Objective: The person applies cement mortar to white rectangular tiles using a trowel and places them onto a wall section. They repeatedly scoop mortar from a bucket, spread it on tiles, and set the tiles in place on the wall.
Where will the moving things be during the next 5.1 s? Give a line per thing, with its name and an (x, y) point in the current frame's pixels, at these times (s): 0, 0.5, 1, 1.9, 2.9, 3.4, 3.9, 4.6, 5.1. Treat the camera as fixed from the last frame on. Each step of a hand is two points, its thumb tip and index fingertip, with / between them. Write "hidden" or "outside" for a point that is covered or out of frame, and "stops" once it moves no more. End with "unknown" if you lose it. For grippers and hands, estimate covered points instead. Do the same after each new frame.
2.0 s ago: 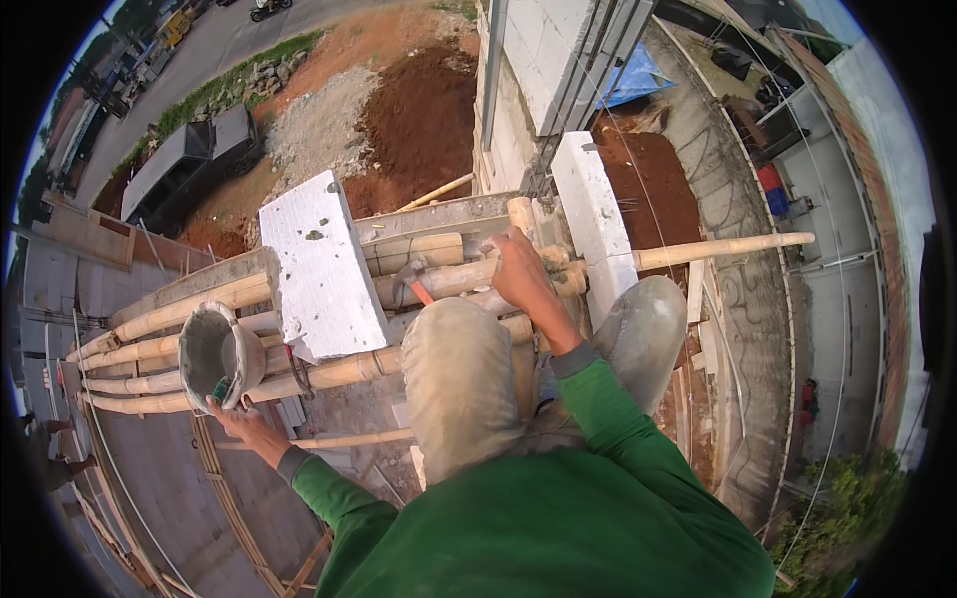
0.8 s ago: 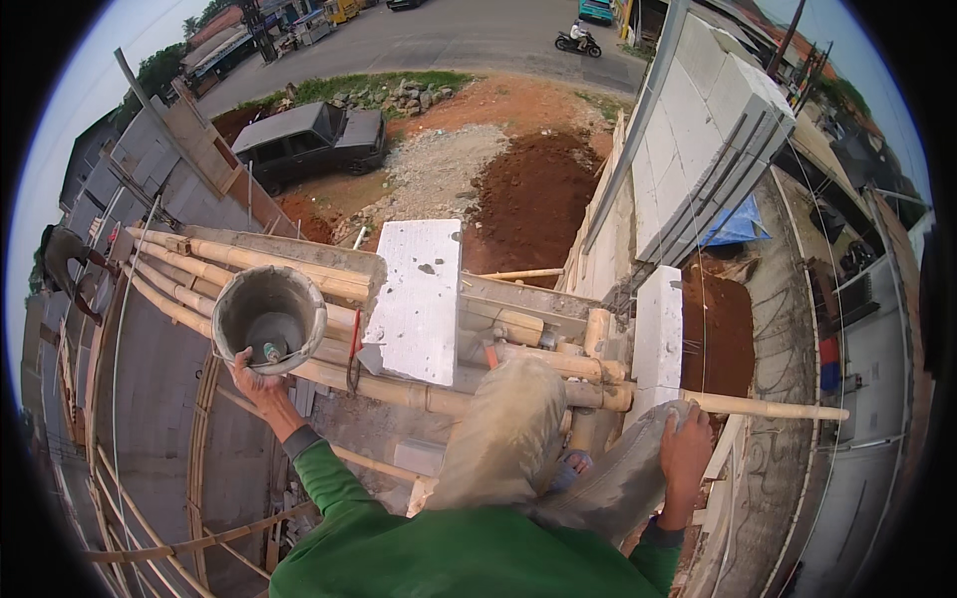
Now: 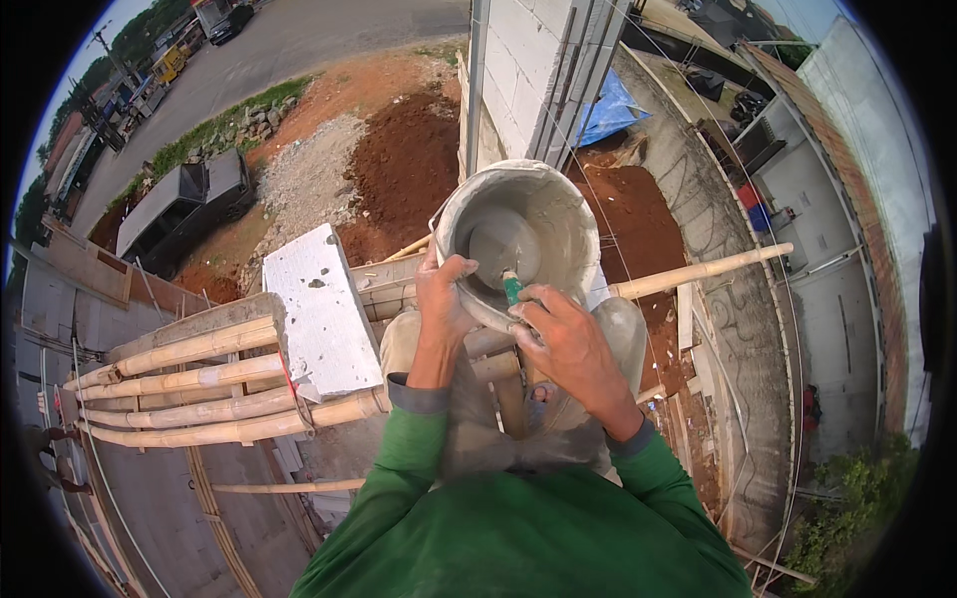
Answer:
grey mortar bucket: (517, 245) (525, 254) (493, 238) (489, 234) (515, 264) (513, 258) (479, 277) (483, 287) (474, 292)
green-handled trowel: (505, 271) (528, 265) (527, 281) (549, 284) (530, 323) (503, 299) (679, 261) (646, 222) (586, 231)
left hand: (468, 262)/(459, 221) (486, 265)/(483, 223) (457, 253)/(447, 218) (447, 251)/(441, 216) (472, 269)/(479, 213) (466, 235)/(467, 218) (440, 268)/(439, 238) (449, 271)/(454, 246) (440, 275)/(441, 252)
right hand: (523, 332)/(522, 307) (562, 296)/(567, 283) (565, 321)/(578, 304) (558, 329)/(551, 333) (538, 331)/(545, 348) (512, 302)/(500, 320) (693, 294)/(675, 301) (638, 249)/(635, 252) (579, 261)/(583, 261)

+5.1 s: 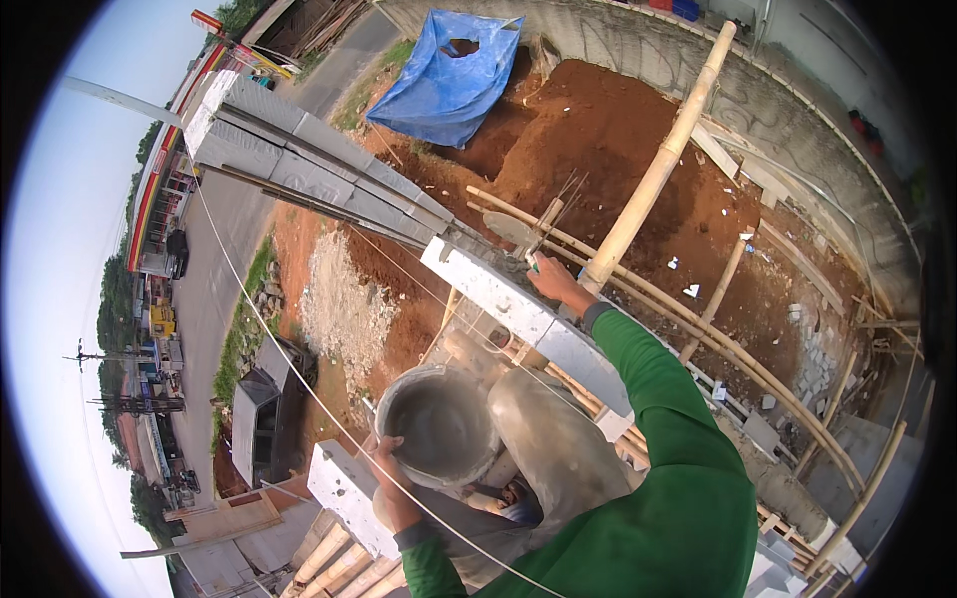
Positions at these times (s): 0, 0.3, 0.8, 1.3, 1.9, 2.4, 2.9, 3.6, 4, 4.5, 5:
grey mortar bucket: (438, 426) (436, 425) (440, 424) (433, 423) (411, 419) (396, 419) (395, 420) (418, 417) (427, 418) (450, 417) (432, 441)
green-handled trowel: (517, 238) (528, 254) (536, 281) (572, 223) (598, 317) (646, 346) (665, 374) (676, 374) (699, 256) (440, 389) (480, 432)
left hand: (395, 444)/(388, 418) (394, 444)/(389, 415) (398, 440)/(397, 414) (389, 439)/(387, 420) (363, 426)/(367, 408) (355, 437)/(359, 424) (356, 434)/(361, 421) (370, 425)/(374, 415) (383, 406)/(387, 390) (413, 397)/(411, 380) (402, 433)/(396, 412)
right hand: (533, 275)/(539, 267) (543, 264)/(544, 267) (551, 278)/(552, 279) (602, 272)/(609, 265) (617, 333)/(626, 337) (657, 364)/(660, 363) (677, 389)/(684, 384) (690, 406)/(698, 399) (708, 307)/(713, 295) (484, 387)/(478, 376) (506, 435)/(515, 426)

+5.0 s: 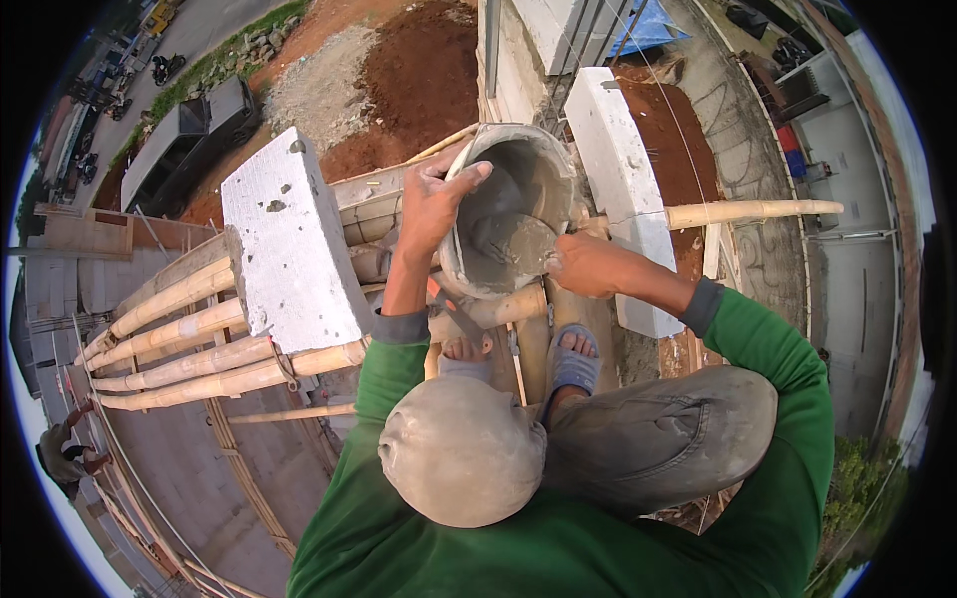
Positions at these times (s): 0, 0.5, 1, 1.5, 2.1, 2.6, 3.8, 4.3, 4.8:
grey mortar bucket: (505, 209) (492, 201) (481, 189) (433, 181) (388, 165) (385, 173) (371, 174) (378, 174) (379, 170)
green-handled trowel: (525, 248) (497, 238) (581, 258) (696, 354) (696, 307) (689, 277) (682, 270) (691, 234) (674, 222)
left hand: (488, 168)/(485, 146) (454, 153)/(453, 149) (419, 144)/(429, 142) (364, 157)/(364, 143) (319, 146)/(322, 155) (322, 159)/(320, 152) (305, 163)/(306, 160) (314, 162)/(315, 159) (318, 161)/(313, 156)
right hand: (561, 270)/(566, 269) (523, 261)/(532, 283) (608, 311)/(593, 314) (678, 392)/(673, 388) (686, 332)/(677, 331) (680, 303)/(685, 303) (673, 299)/(669, 298) (678, 272)/(682, 268) (676, 257)/(675, 246)

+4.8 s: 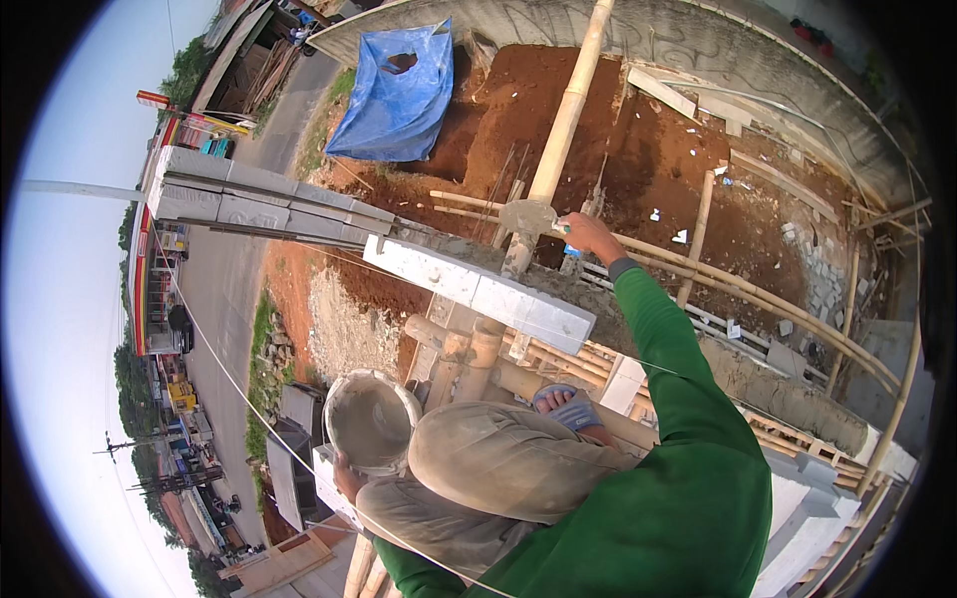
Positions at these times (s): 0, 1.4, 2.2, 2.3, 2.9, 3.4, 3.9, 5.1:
green-handled trowel: (537, 220) (547, 245) (619, 243) (622, 240) (671, 308) (632, 318) (695, 347) hidden
left hand: (337, 453)/(338, 447) (336, 456)/(340, 449) (344, 452)/(353, 445) (350, 445)/(354, 441) (364, 450)/(335, 447) (359, 449)/(336, 446) (361, 452)/(346, 449) (344, 452)/(353, 448)
right hand: (569, 236)/(564, 226) (574, 271)/(582, 265) (630, 275)/(628, 289) (636, 270)/(631, 281) (674, 337)/(683, 345) (644, 338)/(659, 343) (699, 383)/(708, 377) (607, 364)/(617, 356)

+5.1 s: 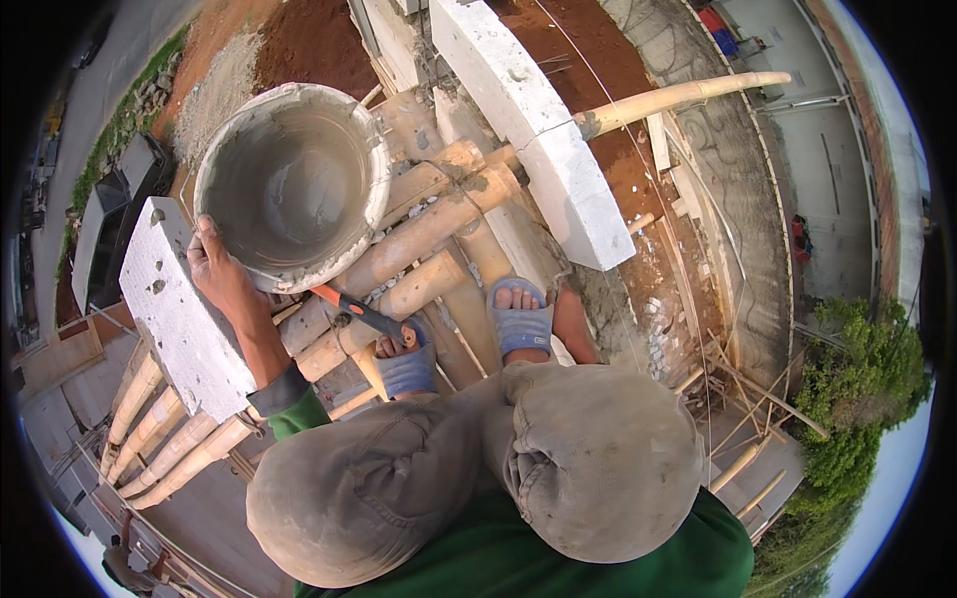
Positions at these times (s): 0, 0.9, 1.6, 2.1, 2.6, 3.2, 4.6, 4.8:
grey mortar bucket: (292, 187) (287, 189) (298, 187) (298, 187) (297, 187) (311, 174) (160, 421) (160, 421)
green-handled trowel: hidden (520, 249) (544, 254) (573, 298) (547, 214) (505, 117) outside (302, 26)
left hand: (202, 219)/(213, 219) (199, 221)/(211, 222) (210, 219)/(224, 224) (213, 217)/(225, 224) (214, 216)/(224, 226) (252, 219)/(221, 193) (226, 461)/(232, 453) (271, 424)/(288, 409)
right hand: (547, 293)/(557, 292) (511, 258)/(518, 251) (555, 289)/(554, 293) (562, 305)/(573, 288) (547, 272)/(552, 262) (531, 192)/(525, 167) (434, 9)/outside (373, 58)/(374, 50)

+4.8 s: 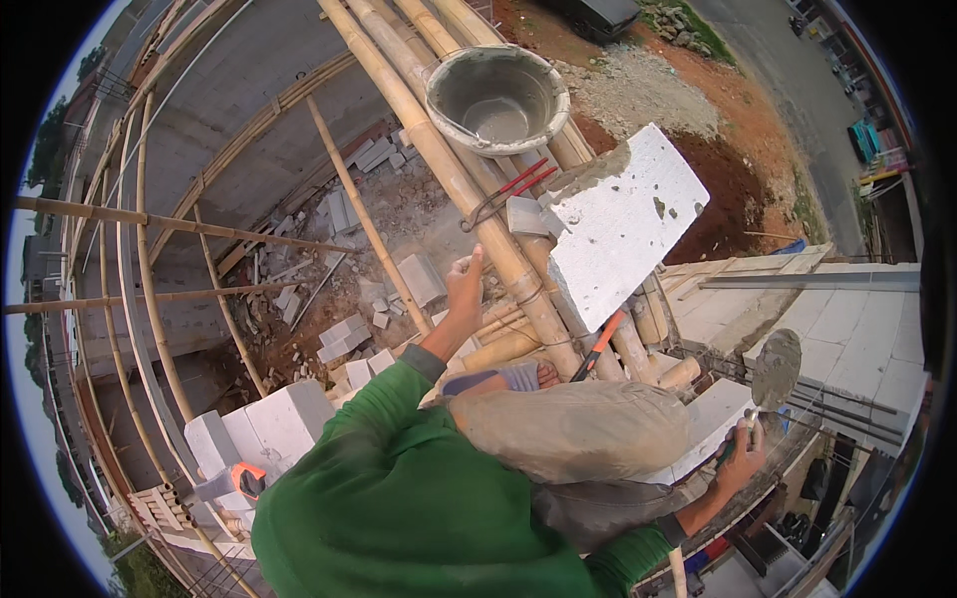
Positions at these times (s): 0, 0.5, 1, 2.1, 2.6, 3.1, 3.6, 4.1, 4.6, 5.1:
green-handled trowel: (770, 383) (750, 383) (751, 385) (701, 412) (644, 422) (664, 406) (684, 405) (674, 444) (705, 424) (729, 402)
white notched block: (625, 224) (625, 221) (667, 216) (714, 415) (706, 416) (705, 403) (708, 395) (710, 392) (723, 365) (722, 377)
left hand: (479, 245)/(479, 254) (573, 254)/(572, 246) (638, 214)/(624, 188) (717, 398)/(753, 369) (713, 386)/(750, 367) (711, 375)/(748, 355) (709, 368)/(745, 342) (718, 366)/(751, 340) (745, 360)/(759, 328) (748, 369)/(761, 336)
right hand: (743, 422)/(745, 414) (720, 403)/(719, 399) (720, 399)/(714, 398) (649, 431)/(651, 437) (620, 410)/(619, 419) (621, 407)/(620, 416) (628, 416)/(641, 422) (671, 437)/(660, 437) (677, 428)/(658, 421) (707, 425)/(677, 415)

